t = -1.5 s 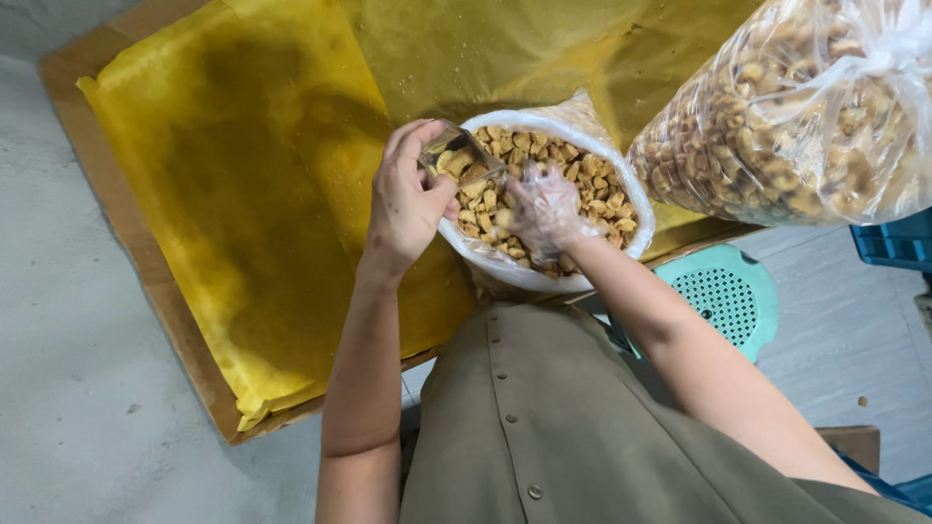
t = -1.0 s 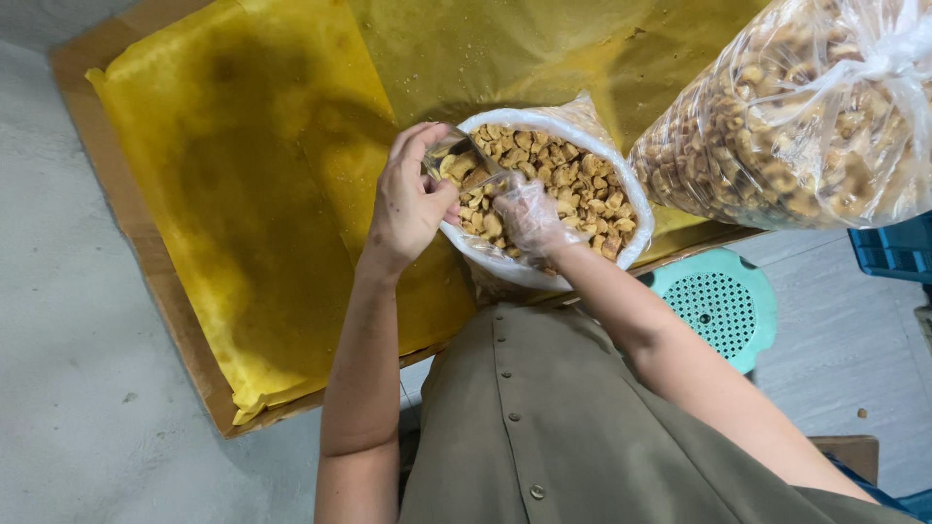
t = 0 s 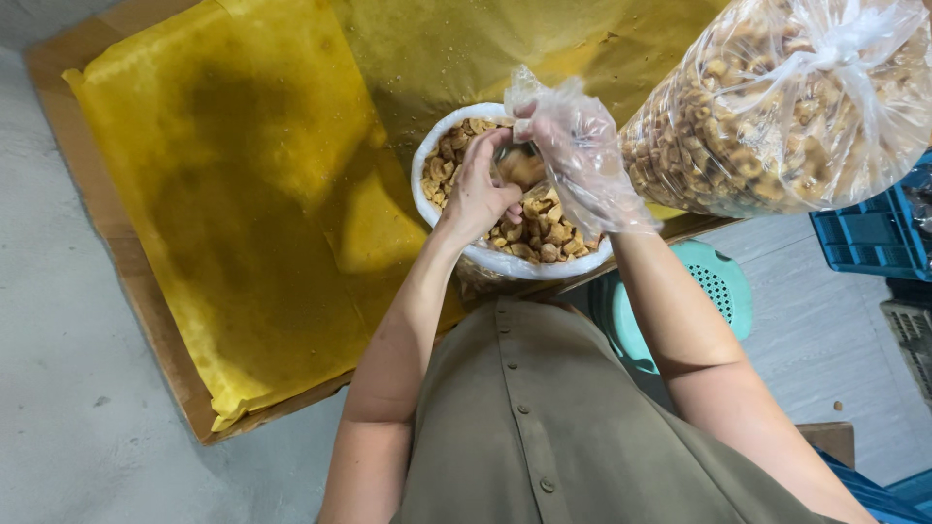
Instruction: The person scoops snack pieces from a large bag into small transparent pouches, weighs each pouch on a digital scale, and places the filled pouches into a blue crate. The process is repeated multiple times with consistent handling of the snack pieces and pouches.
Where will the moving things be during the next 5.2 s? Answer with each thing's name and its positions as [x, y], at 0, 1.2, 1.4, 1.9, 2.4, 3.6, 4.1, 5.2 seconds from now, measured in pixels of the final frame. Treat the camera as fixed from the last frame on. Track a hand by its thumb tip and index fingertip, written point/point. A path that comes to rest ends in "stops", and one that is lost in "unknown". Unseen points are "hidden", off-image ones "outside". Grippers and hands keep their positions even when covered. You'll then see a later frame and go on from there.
transparent foil-backed pouch: [520, 169] [471, 169] [462, 169] [482, 168] [525, 175] [468, 191] [480, 178] [503, 173]
left hand: [514, 192]/[508, 135] [453, 188]/[458, 142] [446, 191]/[449, 141] [466, 200]/[471, 139] [513, 199]/[504, 136] [448, 209]/[459, 163] [464, 201]/[476, 151] [480, 196]/[498, 150]
right hand: [530, 114]/[520, 109] [499, 215]/[506, 197] [521, 216]/[517, 193] [539, 172]/[546, 155] [560, 111]/[564, 96] [547, 192]/[532, 172] [545, 175]/[529, 166] [604, 141]/[603, 122]

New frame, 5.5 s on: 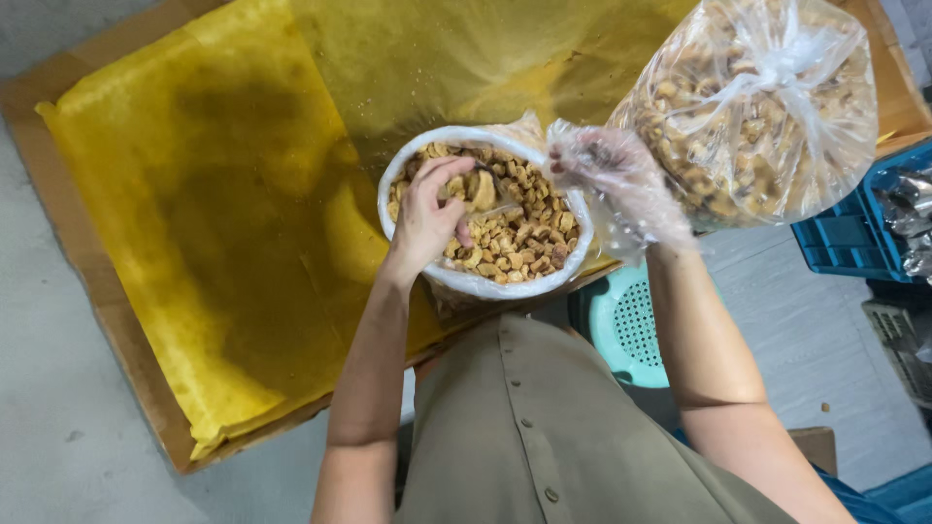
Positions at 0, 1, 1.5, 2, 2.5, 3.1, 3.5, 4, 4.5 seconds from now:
transparent foil-backed pouch: [476, 191] [747, 360] outside outside outside outside outside [854, 385] [714, 275]
left hand: [455, 210]/[471, 167] [719, 352]/[773, 342] outside outside outside outside outside outside [818, 296]/[824, 259]
right hand: [566, 167]/[562, 153] [838, 446]/[834, 435] outside outside outside outside outside [777, 420]/[767, 377] [689, 327]/[679, 290]

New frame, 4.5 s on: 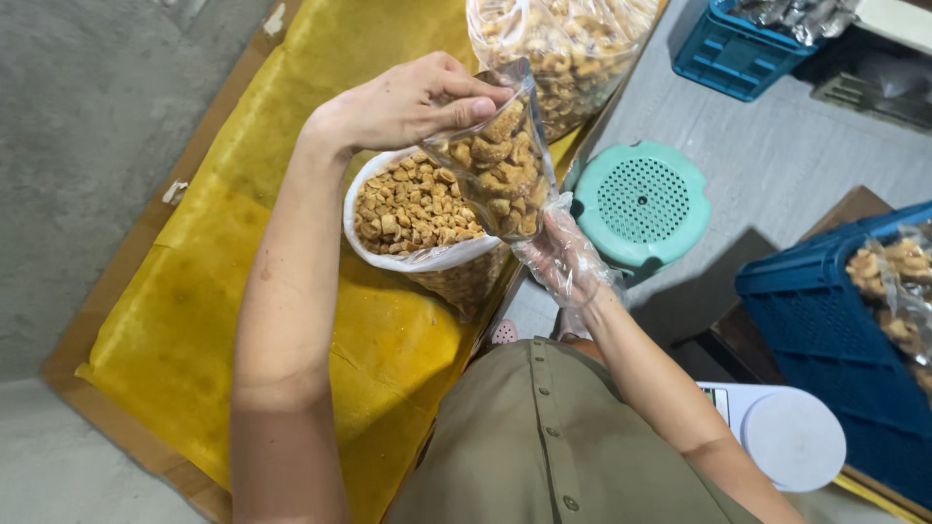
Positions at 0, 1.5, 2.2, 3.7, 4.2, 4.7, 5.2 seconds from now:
transparent foil-backed pouch: [499, 157] [550, 264] [683, 298] outside outside outside outside
left hand: [488, 109]/[503, 93] [557, 197]/[550, 183] [726, 236]/[705, 233] outside outside outside outside
right hand: [551, 211]/[534, 195] [579, 194]/[572, 195] [732, 245]/[717, 250] unknown

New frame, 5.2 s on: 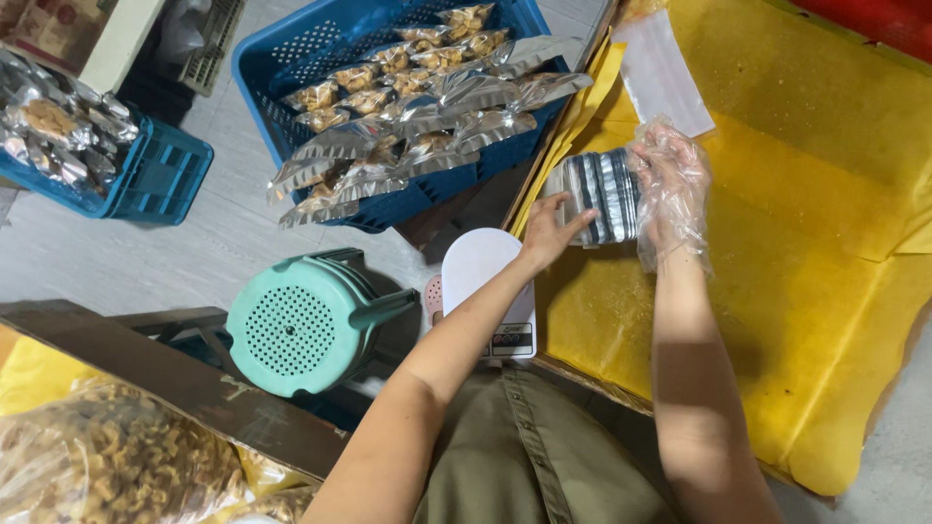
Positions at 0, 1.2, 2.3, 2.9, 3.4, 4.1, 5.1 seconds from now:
transparent foil-backed pouch: [594, 198] [215, 503] outside outside outside outside outside
left hand: [589, 217]/[561, 195] [232, 492]/[228, 497] outside outside outside outside outside
right hand: [648, 152]/[664, 132] outside/[215, 508] outside outside outside outside outside

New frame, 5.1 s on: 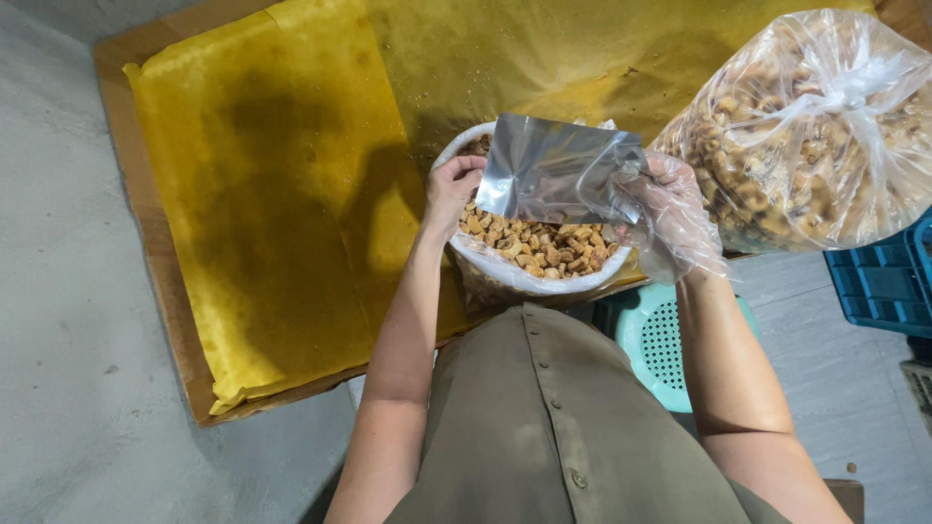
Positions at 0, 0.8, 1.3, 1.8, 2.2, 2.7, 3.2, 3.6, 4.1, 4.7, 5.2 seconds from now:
transparent foil-backed pouch: [561, 172] [577, 162] [537, 155] [433, 141] [352, 135] [215, 131] [307, 142] [372, 143] [459, 155] [540, 182] [567, 172]
handful of golden snack pieces: hidden hidden hidden hidden hidden hidden hidden hidden hidden [594, 149] [617, 143]
left hand: [481, 174]/[485, 166] [471, 155]/[482, 161] [512, 155]/[529, 144] [392, 157]/[416, 119] [306, 171]/[317, 121] [183, 168]/[174, 114] [265, 174]/[277, 125] [327, 168]/[346, 127] [430, 169]/[453, 126] [557, 203]/[551, 158] [579, 211]/[557, 142]
right hand: [618, 178]/[617, 177] [668, 153]/[661, 148] [551, 148]/[536, 142] [517, 195]/[532, 149] [497, 203]/[508, 181] [479, 208]/[492, 174] [467, 200]/[485, 167] [496, 211]/[509, 175] [512, 215]/[517, 211] [615, 148]/[625, 124] [659, 144]/[642, 125]

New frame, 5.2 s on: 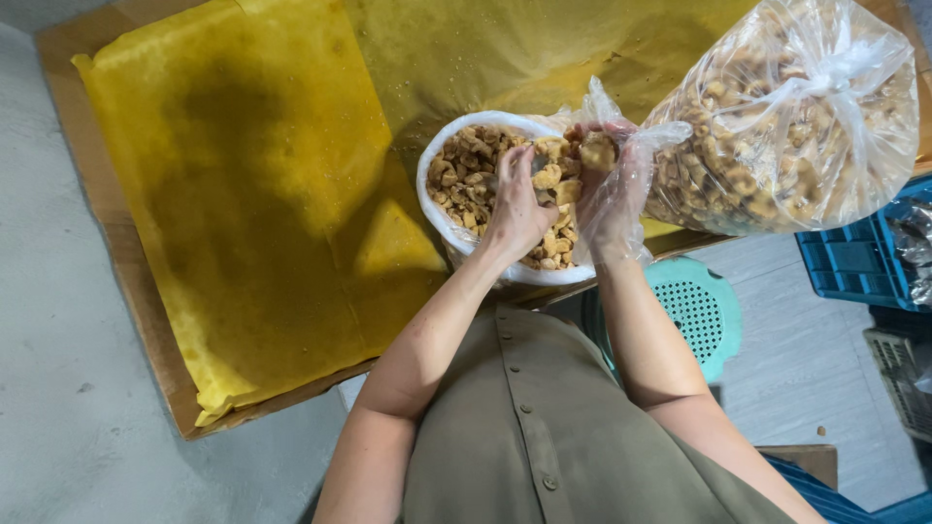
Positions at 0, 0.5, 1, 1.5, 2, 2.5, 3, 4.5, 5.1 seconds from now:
transparent foil-backed pouch: [542, 178] [539, 172] [536, 179] [524, 182] [445, 166] [438, 172] [437, 171] [471, 163] [471, 169]
handful of golden snack pieces: [590, 150] [593, 132] [543, 177] hidden hidden hidden hidden hidden hidden
left hand: [556, 217]/[530, 147] [546, 204]/[523, 147] [538, 199]/[520, 152] [512, 187]/[512, 152] [428, 183]/[424, 134] [423, 196]/[422, 145] [427, 202]/[425, 141] [458, 177]/[462, 130] [454, 187]/[462, 140]
right hand: [632, 150]/[614, 130] [670, 116]/[628, 109] [597, 135]/[571, 145] [656, 123]/[636, 114] [480, 242]/[497, 201] [504, 238]/[506, 199] [512, 230]/[514, 214] [524, 247]/[550, 200] [505, 230]/[503, 198]

